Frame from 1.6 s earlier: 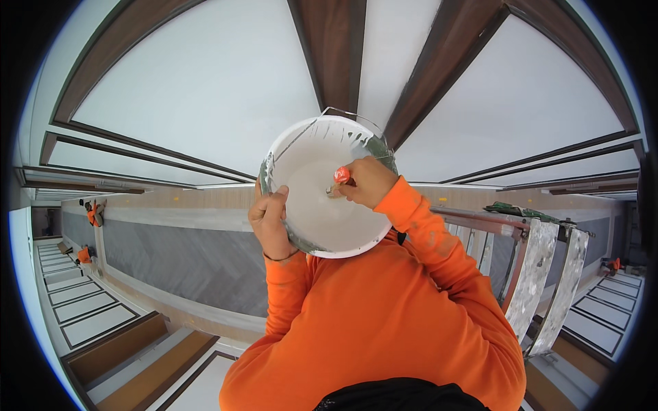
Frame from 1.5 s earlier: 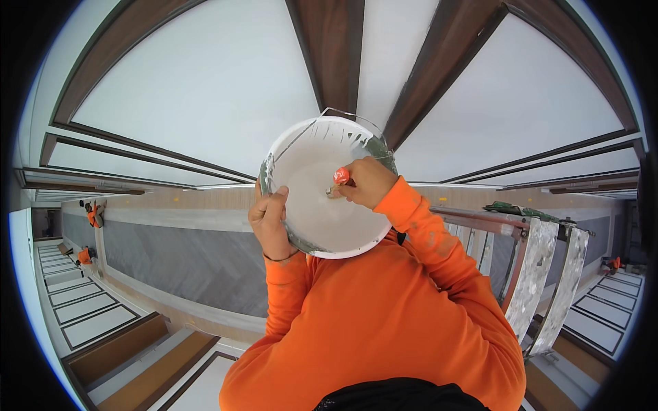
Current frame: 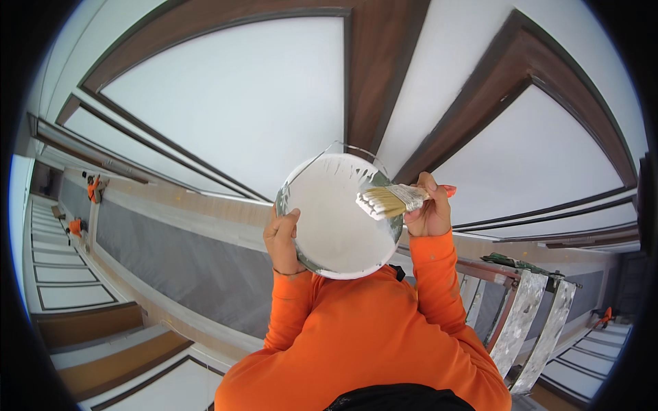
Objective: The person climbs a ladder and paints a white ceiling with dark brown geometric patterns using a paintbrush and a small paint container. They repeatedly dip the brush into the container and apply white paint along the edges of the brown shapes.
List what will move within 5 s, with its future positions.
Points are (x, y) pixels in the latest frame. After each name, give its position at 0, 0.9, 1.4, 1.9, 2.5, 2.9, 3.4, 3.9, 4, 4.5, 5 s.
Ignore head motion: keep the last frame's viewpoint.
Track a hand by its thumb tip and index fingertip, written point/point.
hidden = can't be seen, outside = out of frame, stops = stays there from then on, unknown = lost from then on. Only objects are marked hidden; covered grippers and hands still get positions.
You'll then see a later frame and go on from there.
white paint bucket: (339, 216) (316, 221) (317, 222) (318, 224) (318, 220) stops
paintbrush with orange-tipped wooden handle: (407, 197) (467, 115) (437, 137) (431, 158) (479, 110) (475, 106) (462, 115) (453, 116) (453, 118) (451, 121) (449, 124)
left hand: (292, 211)/(291, 230) (259, 222)/(267, 235) (262, 221)/(269, 237) (262, 224)/(272, 223) (263, 219)/(271, 221) (264, 217)/(271, 222) (264, 214)/(267, 228) (265, 214)/(271, 222) (265, 215)/(273, 221) (263, 215)/(266, 227) (266, 214)/(271, 224)
right hand: (432, 177)/(424, 185) (459, 115)/(471, 102) (430, 140)/(438, 126) (425, 155)/(432, 143) (469, 103)/(486, 92) (463, 98)/(482, 88) (451, 112)/(463, 98) (445, 116)/(453, 101) (445, 117)/(452, 101) unknown

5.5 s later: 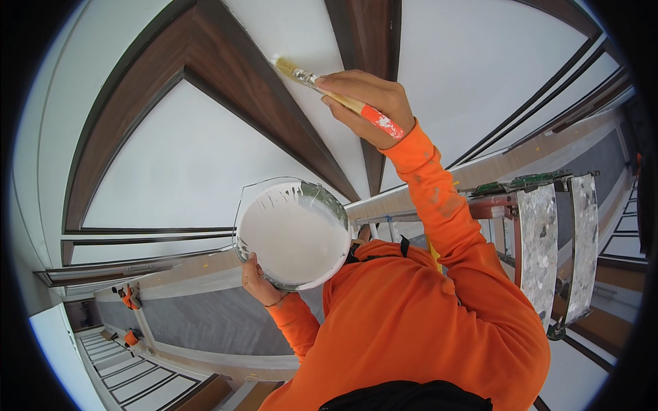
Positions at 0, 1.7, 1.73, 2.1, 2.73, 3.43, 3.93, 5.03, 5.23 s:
paintbrush with orange-tipped wooden handle: (336, 96) (342, 110) (342, 110) (343, 114) (344, 119) (345, 128) (348, 134) (349, 120) (348, 123)
right hand: (332, 100)/(323, 83) (340, 115)/(330, 100) (341, 116)/(331, 101) (341, 119)/(333, 104) (343, 125)/(333, 110) (344, 133)/(335, 120) (347, 139)/(340, 127) (344, 127)/(340, 111) (343, 128)/(339, 114)

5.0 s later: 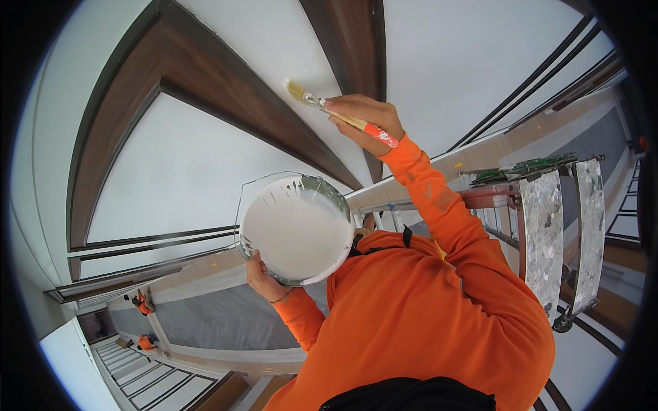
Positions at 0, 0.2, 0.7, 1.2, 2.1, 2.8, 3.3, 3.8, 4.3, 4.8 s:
paintbrush with orange-tipped wooden handle: (339, 113) (338, 115) (338, 119) (341, 127) (343, 134) (343, 136) (344, 139) (346, 144) (347, 137) (348, 130)
right hand: (335, 120)/(329, 105) (335, 121)/(328, 107) (336, 124)/(328, 112) (339, 132)/(330, 120) (343, 138)/(334, 128) (343, 141)/(334, 131) (344, 144)/(335, 134) (347, 148)/(339, 139) (343, 142)/(337, 131) (342, 135)/(338, 121)

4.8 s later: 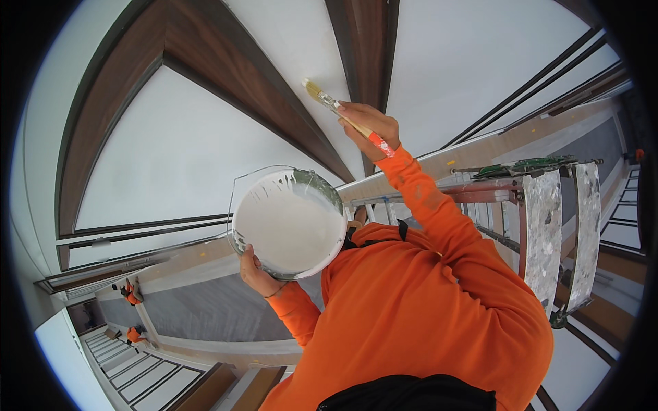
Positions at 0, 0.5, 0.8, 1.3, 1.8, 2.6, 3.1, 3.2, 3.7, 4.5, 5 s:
white paint bucket: (289, 224) (290, 224) (296, 224) (303, 214) (301, 211) (298, 208) (296, 209) (296, 208) (300, 210) stops
paintbrush with orange-tipped wooden handle: (349, 117) (351, 134) (364, 139) (315, 202) (319, 217) (333, 191) (355, 167) (355, 164) (355, 159) (340, 178) (344, 184)
left hand: (244, 247)/(252, 262) (246, 245)/(255, 258) (255, 244)/(265, 250) (271, 236)/(277, 256) (268, 231)/(274, 253) (268, 226)/(275, 246) (267, 227)/(275, 248) (269, 227)/(276, 247) (270, 228)/(276, 247) (262, 231)/(271, 238) (258, 240)/(270, 253)
right hand: (343, 123)/(339, 108) (349, 138)/(346, 126) (355, 147)/(350, 136) (314, 209)/(310, 205) (318, 221)/(314, 216) (332, 200)/(326, 192) (357, 162)/(351, 156) (355, 156)/(354, 156) (360, 143)/(363, 154) (343, 187)/(334, 181) (350, 193)/(343, 190)

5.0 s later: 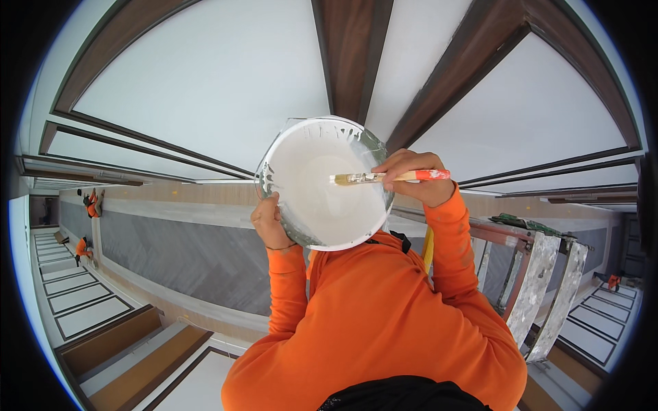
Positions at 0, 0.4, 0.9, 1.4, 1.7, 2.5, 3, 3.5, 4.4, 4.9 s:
white paint bucket: (327, 184) (327, 180) (326, 178) (325, 176) (329, 174) (332, 178) (334, 178) (332, 171) (295, 173) (270, 183)
paintbrush with orange-tipped wooden handle: (389, 177) (395, 178) (402, 179) (400, 174) (395, 161) (389, 156) (400, 163) (419, 168) (428, 120) (412, 131)
left hand: (269, 195)/(277, 213) (269, 194)/(281, 202) (271, 193)/(282, 192) (273, 191)/(282, 192) (274, 188)/(285, 197) (282, 191)/(288, 212) (278, 187)/(287, 198) (271, 177)/(282, 174) (239, 181)/(246, 165) (217, 202)/(226, 192)
right hand: (389, 187)/(387, 181) (395, 190)/(392, 184) (403, 188)/(402, 185) (399, 183)/(399, 177) (404, 163)/(405, 152) (396, 141)/(399, 154) (412, 141)/(415, 156) (438, 162)/(433, 160) (422, 126)/(428, 120) (406, 135)/(413, 128)

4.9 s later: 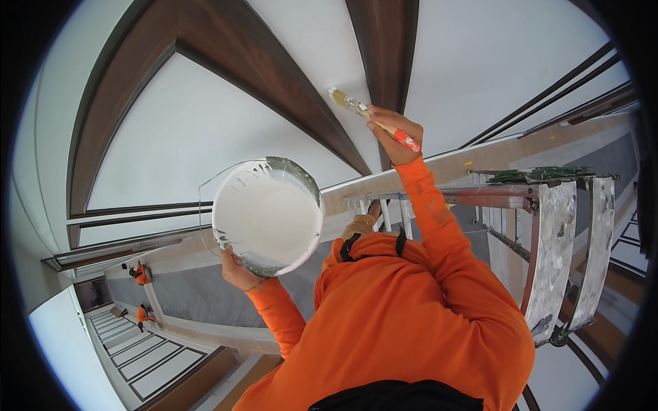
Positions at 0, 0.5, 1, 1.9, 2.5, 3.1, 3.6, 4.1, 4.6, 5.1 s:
paintbrush with orange-tipped wooden handle: (374, 119) (372, 120) (368, 125) (364, 131) (364, 133) (365, 135) (365, 136) stops
left hand: (226, 249)/(233, 237) (226, 256)/(231, 247) (227, 247)/(236, 260) (230, 246)/(238, 260) (228, 249)/(236, 262) (227, 252)/(236, 264) (226, 251)/(236, 262) (227, 251)/(235, 262) (228, 249)/(234, 263) (229, 251)/(236, 242)
right hand: (370, 126)/(372, 117) (369, 128)/(370, 118) (366, 133)/(366, 125) (365, 138)/(363, 130) (365, 139)/(362, 132) (366, 141)/(363, 133) (365, 142)/(363, 135) (365, 143)/(363, 136) stops

